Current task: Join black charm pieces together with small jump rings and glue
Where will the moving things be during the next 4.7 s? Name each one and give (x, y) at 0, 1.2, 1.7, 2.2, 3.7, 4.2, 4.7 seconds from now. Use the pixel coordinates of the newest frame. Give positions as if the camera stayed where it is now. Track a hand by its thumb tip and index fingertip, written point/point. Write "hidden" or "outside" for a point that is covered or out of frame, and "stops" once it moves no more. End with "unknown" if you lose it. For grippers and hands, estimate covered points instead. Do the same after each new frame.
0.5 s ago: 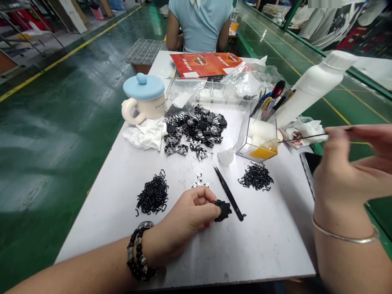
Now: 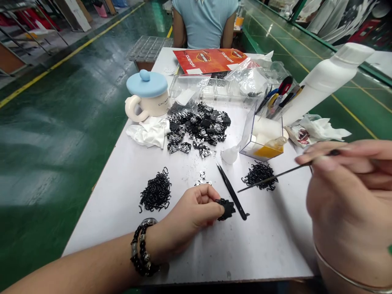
thin black glue applicator stick: (289, 171) (266, 192) (273, 191) (300, 136) (287, 133) stops
left hand: (224, 213)/(219, 204) (224, 213)/(219, 205) (225, 213)/(219, 205) (223, 213)/(218, 206) (227, 216)/(220, 205) (228, 215)/(221, 205) (226, 222)/(221, 208)
right hand: (317, 162)/(352, 155) (279, 182)/(302, 176) (288, 178)/(317, 175) (313, 141)/(336, 120) (230, 216)/(228, 203) (230, 217)/(228, 203) (233, 221)/(229, 209)

